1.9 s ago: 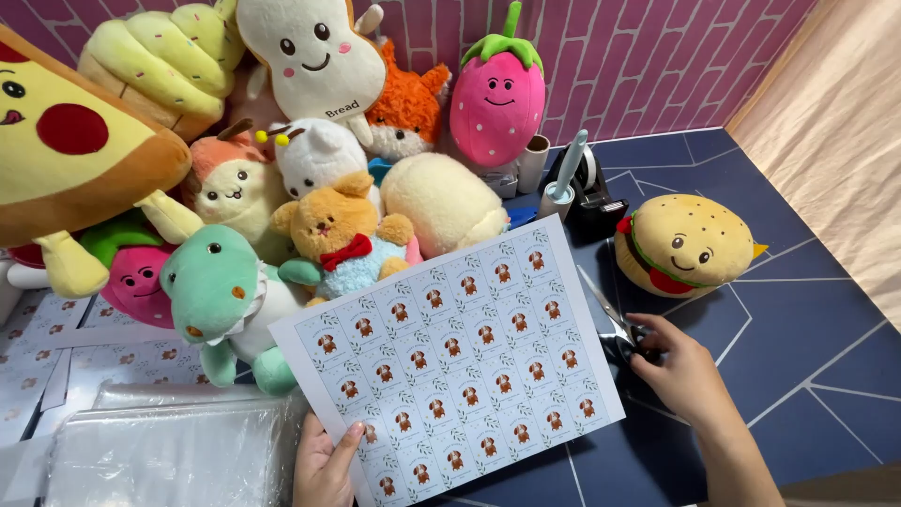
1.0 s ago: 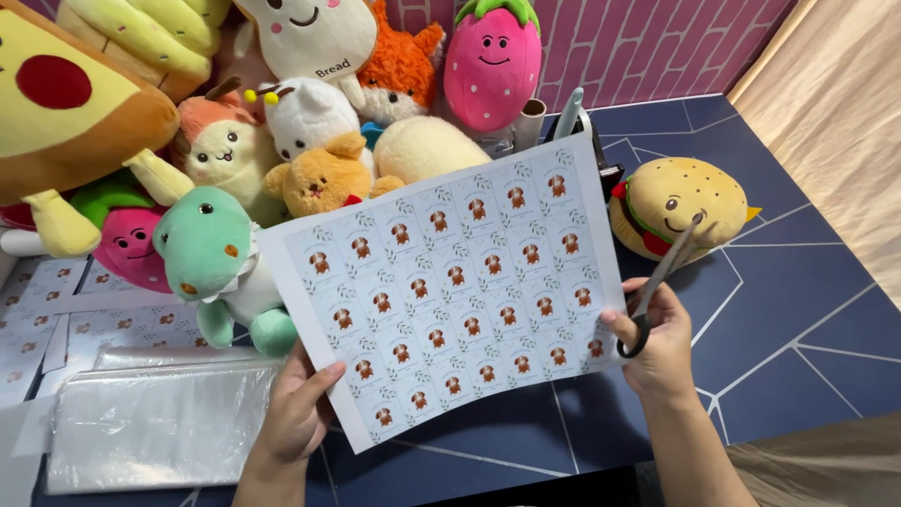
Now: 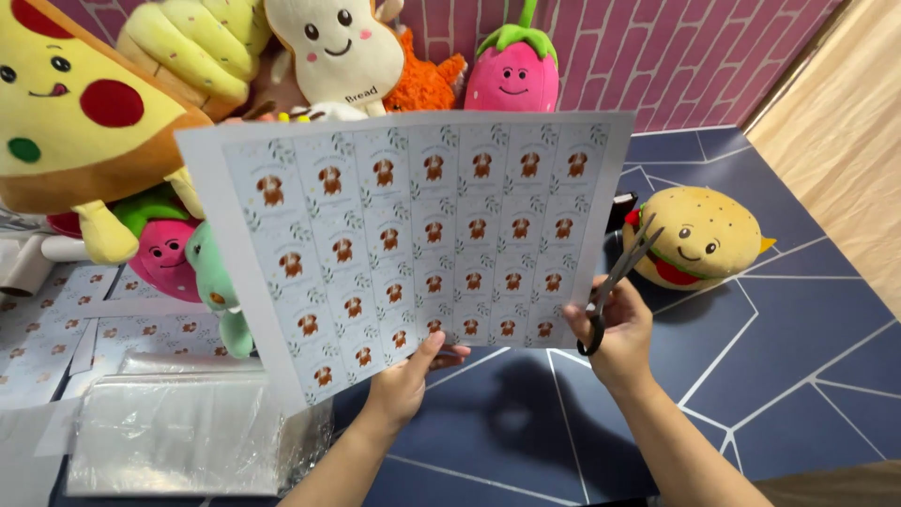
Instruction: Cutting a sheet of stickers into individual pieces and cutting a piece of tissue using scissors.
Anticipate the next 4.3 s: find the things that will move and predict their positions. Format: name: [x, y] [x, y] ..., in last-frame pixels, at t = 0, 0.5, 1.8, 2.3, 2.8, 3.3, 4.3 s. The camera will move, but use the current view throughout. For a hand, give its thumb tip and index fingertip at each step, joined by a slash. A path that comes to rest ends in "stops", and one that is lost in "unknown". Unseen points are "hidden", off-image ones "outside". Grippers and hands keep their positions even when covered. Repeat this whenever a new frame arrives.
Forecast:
sheet of puppy stickers: [422, 246] [380, 241] [384, 236] [377, 208] [370, 192] [383, 208] [379, 210]
black-handled scissors: [610, 286] [573, 298] [583, 293] [576, 310] [545, 343] [541, 334] [540, 334]
left hand: [439, 334]/[465, 349] [419, 326]/[437, 343] [439, 338]/[445, 335] [439, 305]/[441, 297] [428, 297]/[432, 297] [436, 305]/[437, 301] [433, 306]/[434, 297]
right hand: [568, 307]/[590, 291] [536, 323]/[542, 307] [540, 309]/[557, 295] [559, 330]/[553, 297] [523, 380]/[518, 340] [512, 370]/[518, 342] [512, 369]/[519, 343]

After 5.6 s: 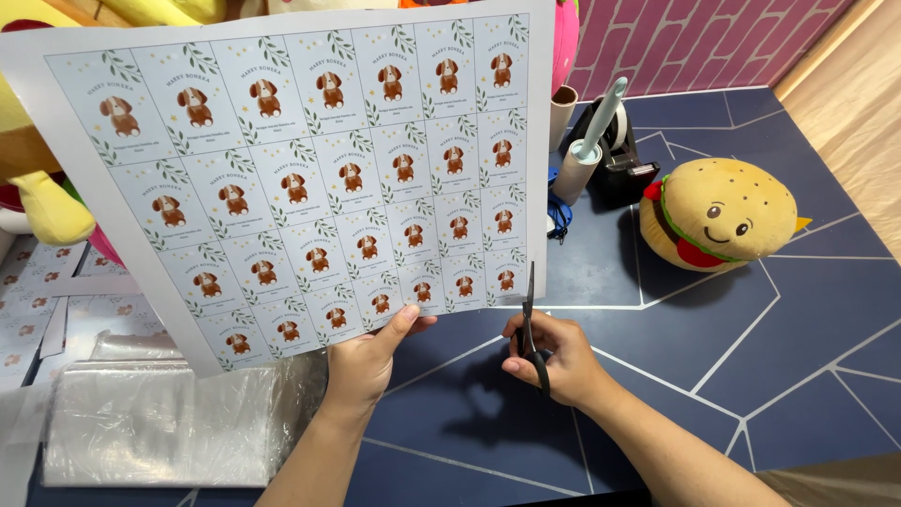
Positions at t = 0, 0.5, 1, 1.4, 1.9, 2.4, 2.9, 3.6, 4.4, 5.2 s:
black-handled scissors: [529, 325] [529, 323] [527, 323] [528, 321] [528, 320] [536, 313] [528, 305] [518, 291] [517, 289] [512, 323]
right hand: [500, 363]/[507, 338] [501, 356]/[509, 339] [499, 353]/[509, 341] [500, 349]/[509, 341] [501, 349]/[510, 343] [496, 345]/[505, 326] [497, 342]/[508, 318] [488, 325]/[501, 313] [491, 325]/[496, 308] [495, 368]/[481, 319]

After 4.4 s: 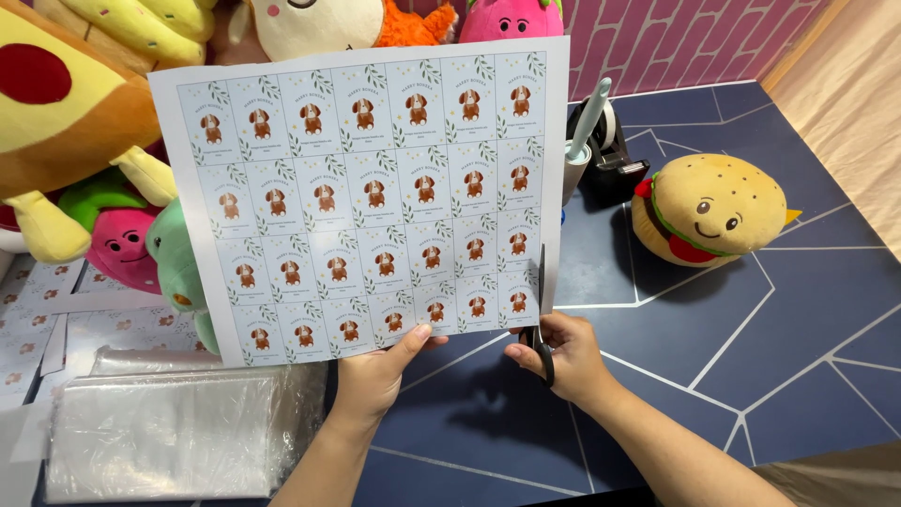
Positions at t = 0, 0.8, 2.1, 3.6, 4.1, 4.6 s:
black-handled scissors: [541, 318] [529, 348] [498, 351] stops
right hand: [509, 349]/[519, 336] [505, 389]/[501, 343] [476, 399]/[470, 352] [470, 400]/[469, 345] [475, 406]/[473, 355] [474, 404]/[474, 353]

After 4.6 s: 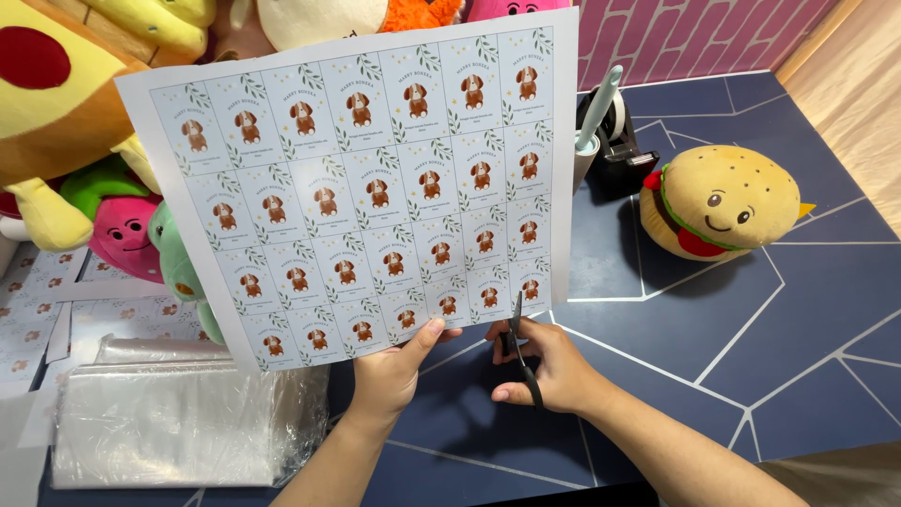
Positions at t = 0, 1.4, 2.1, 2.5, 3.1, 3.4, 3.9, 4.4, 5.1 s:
black-handled scissors: [517, 346] [510, 338] [509, 335] [508, 333] [508, 328] stops
right hand: [494, 396]/[490, 343] [485, 375]/[488, 345] [481, 372]/[489, 349] [482, 367]/[489, 347] [478, 364]/[487, 347] stops

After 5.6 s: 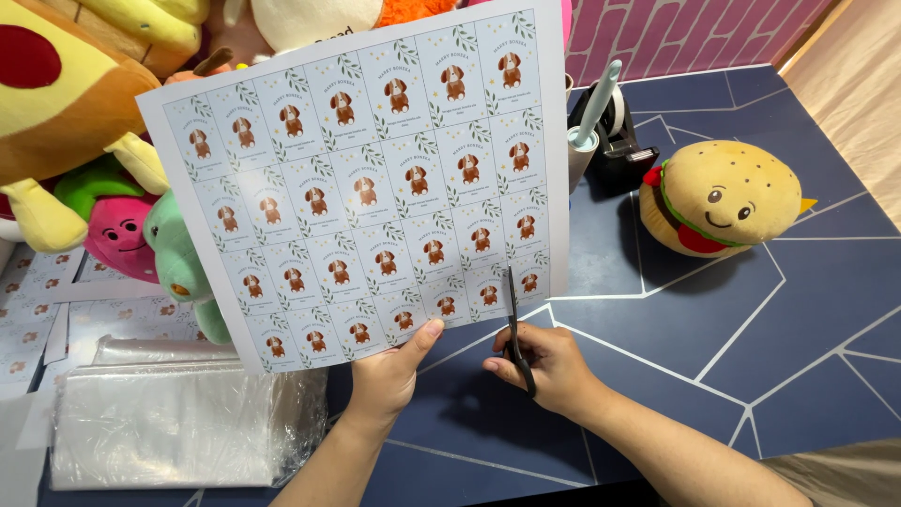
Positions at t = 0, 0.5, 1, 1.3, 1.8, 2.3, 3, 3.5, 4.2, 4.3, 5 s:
sheet of puppy stickers: [372, 193] [386, 217] [381, 214] [371, 210] [367, 209] [372, 207] [390, 219] [395, 225] [396, 232] stops
black-handled scissors: [514, 330] [529, 330] [507, 328] [509, 325] [505, 323] [506, 324] [508, 326] [534, 332] [531, 338] stops
left hand: [438, 321]/[426, 290] [451, 339]/[438, 312] [433, 340]/[421, 304] [430, 330]/[420, 298] [426, 331]/[428, 328] [431, 332]/[436, 333] [437, 348]/[425, 318] [460, 348]/[456, 326] [457, 355]/[454, 333] [454, 355]/[449, 328] [452, 353]/[448, 327]
right hand: [485, 364]/[500, 357] [497, 368]/[507, 341] [480, 366]/[493, 348] [484, 368]/[491, 336] [484, 371]/[487, 337] [486, 370]/[487, 337] [479, 368]/[480, 331] [503, 359]/[517, 351] [499, 367]/[519, 366] [497, 367]/[517, 365] [493, 363]/[511, 359]

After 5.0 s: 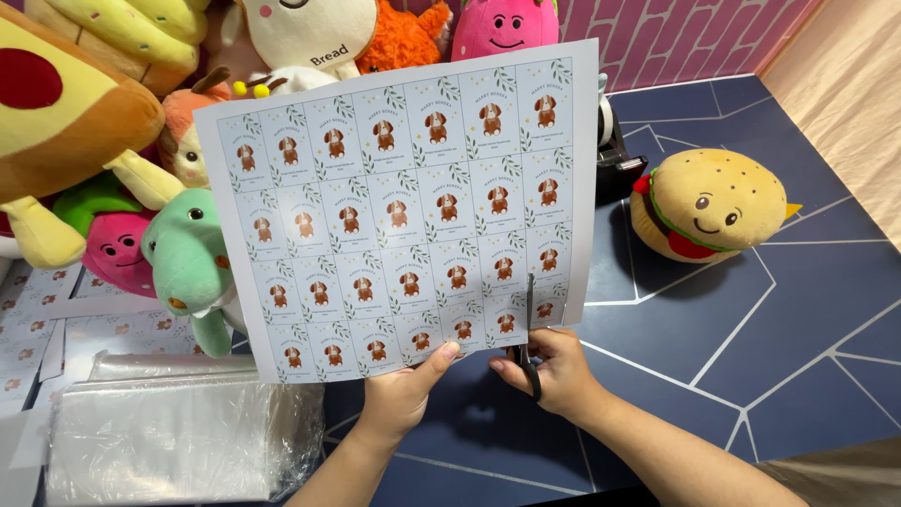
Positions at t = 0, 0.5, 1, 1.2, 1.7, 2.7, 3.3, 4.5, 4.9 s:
sheet of puppy stickers: [404, 221] [400, 221] [417, 216] [450, 237] [350, 220] [349, 231] [379, 246] [344, 231] [321, 226]
black-handled scissors: [528, 339] [528, 338] [525, 337] [553, 358] [538, 386] [586, 397] [621, 395] [604, 411] [619, 396]
left hand: [453, 345]/[451, 320] [450, 346]/[447, 319] [445, 355]/[416, 296] [454, 348]/[428, 292] [376, 311]/[359, 283] [373, 345]/[346, 312] [394, 358]/[365, 317] [359, 333]/[331, 293] [353, 334]/[321, 295]
right hand: [493, 363]/[511, 361] [493, 362]/[513, 364] [490, 362]/[509, 360] [518, 382]/[528, 370] [522, 429]/[518, 378] [596, 451]/[578, 421] [648, 450]/[619, 418] [656, 470]/[602, 446] [683, 456]/[605, 448]

